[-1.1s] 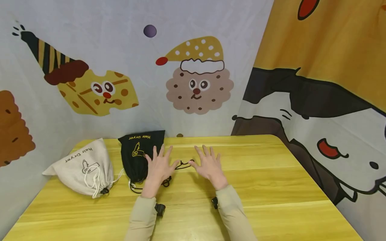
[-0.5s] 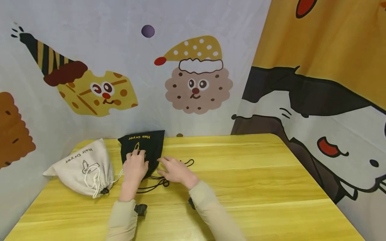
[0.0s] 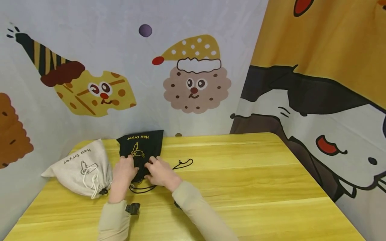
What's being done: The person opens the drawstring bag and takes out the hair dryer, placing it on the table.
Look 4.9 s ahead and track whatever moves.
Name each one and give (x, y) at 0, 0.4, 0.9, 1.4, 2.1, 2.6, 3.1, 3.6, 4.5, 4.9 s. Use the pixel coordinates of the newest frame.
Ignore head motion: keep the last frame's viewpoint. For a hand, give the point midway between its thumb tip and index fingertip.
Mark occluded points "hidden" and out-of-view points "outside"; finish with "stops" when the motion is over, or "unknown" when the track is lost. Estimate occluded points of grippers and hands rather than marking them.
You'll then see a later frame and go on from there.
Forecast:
black drawstring bag: (139, 153) (139, 153) (143, 153) (156, 153) (181, 150) (191, 149) stops
left hand: (134, 164) (137, 165) (144, 167) (156, 167) (180, 165) (192, 168) (191, 172) (189, 170) (185, 170) (186, 168)
right hand: (145, 173) (147, 175) (153, 176) (165, 177) (187, 173) (198, 172) (202, 172) (202, 170) (207, 171) (204, 170)

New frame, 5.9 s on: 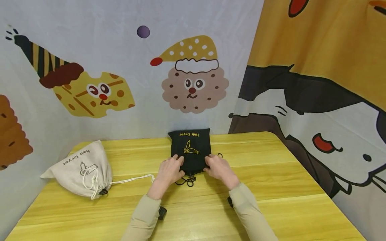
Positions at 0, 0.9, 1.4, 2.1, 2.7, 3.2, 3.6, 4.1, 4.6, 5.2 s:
black drawstring bag: (191, 149) (191, 150) (192, 150) (192, 149) (192, 149) (192, 149) (192, 151) (196, 156) (196, 161) (194, 163)
pink hair dryer: hidden hidden hidden hidden (187, 166) (187, 165) (191, 167) (206, 171) (215, 172) (219, 173)
left hand: (181, 169) (177, 169) (175, 170) (181, 168) (182, 166) (181, 167) (184, 170) (172, 159) (166, 163) (165, 166)
right hand: (208, 169) (214, 168) (217, 168) (202, 173) (190, 171) (190, 169) (193, 172) (209, 174) (218, 175) (221, 176)

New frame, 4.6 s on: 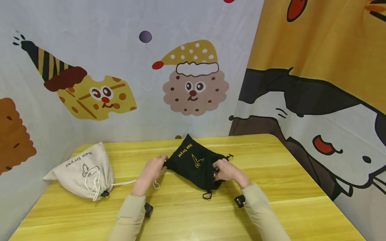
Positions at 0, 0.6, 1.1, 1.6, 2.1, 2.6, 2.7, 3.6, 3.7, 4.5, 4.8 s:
black drawstring bag: (197, 163) (195, 164) (194, 165) (193, 166) (192, 170) stops
pink hair dryer: (215, 173) (220, 174) stops
left hand: (167, 164) (166, 167) (164, 169) (163, 172) (160, 180) (169, 163) (174, 156) (184, 150) (183, 150) (180, 149) (178, 149)

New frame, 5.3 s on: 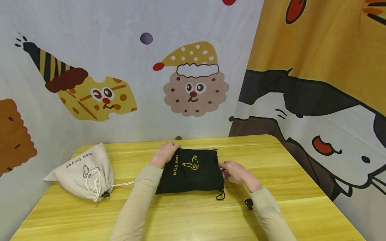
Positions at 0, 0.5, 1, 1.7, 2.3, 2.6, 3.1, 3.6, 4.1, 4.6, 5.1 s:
black drawstring bag: (190, 170) (189, 169) (190, 168) (192, 169) (195, 161) stops
left hand: (177, 149) (174, 149) (171, 149) (172, 152) (187, 174) (184, 178) (183, 178) (181, 177) (179, 176) (178, 174) (174, 174)
right hand: (224, 173) (226, 174) (229, 174) (232, 173) (233, 171) (233, 172) (234, 172) (236, 172) (237, 172) (238, 173) (240, 174)

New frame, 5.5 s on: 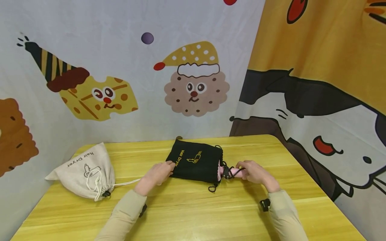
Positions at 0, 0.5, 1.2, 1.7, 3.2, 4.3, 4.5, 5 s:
black drawstring bag: (194, 161) (194, 162) (192, 161) (189, 163) (185, 163) (195, 168) (200, 170) (203, 173)
pink hair dryer: (224, 172) (224, 173) (224, 174) (225, 174) (236, 177) (254, 148) stops
left hand: (173, 174) (171, 173) (168, 169) (191, 174) (188, 176) (192, 183) (195, 185) (197, 186)
right hand: (242, 174) (243, 175) (245, 176) (246, 176) (262, 180) (270, 166) (270, 166) (265, 164)

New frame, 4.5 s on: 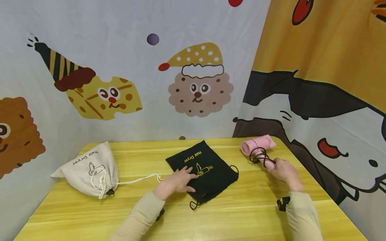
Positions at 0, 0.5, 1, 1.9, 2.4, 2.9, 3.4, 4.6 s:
black drawstring bag: (203, 171) (206, 173) (206, 173) (208, 173) (214, 169) (221, 166) (226, 164) (227, 165)
white drawstring bag: (90, 171) (90, 171) (90, 171) (90, 169) (90, 169) (99, 167) (119, 162) (167, 159)
left hand: (198, 185) (199, 187) (194, 180) (98, 167) (94, 169) (105, 168) (125, 165) (173, 164)
right hand: (274, 168) (269, 165) (243, 161) (209, 183) (215, 179) (221, 176) (227, 174) unknown

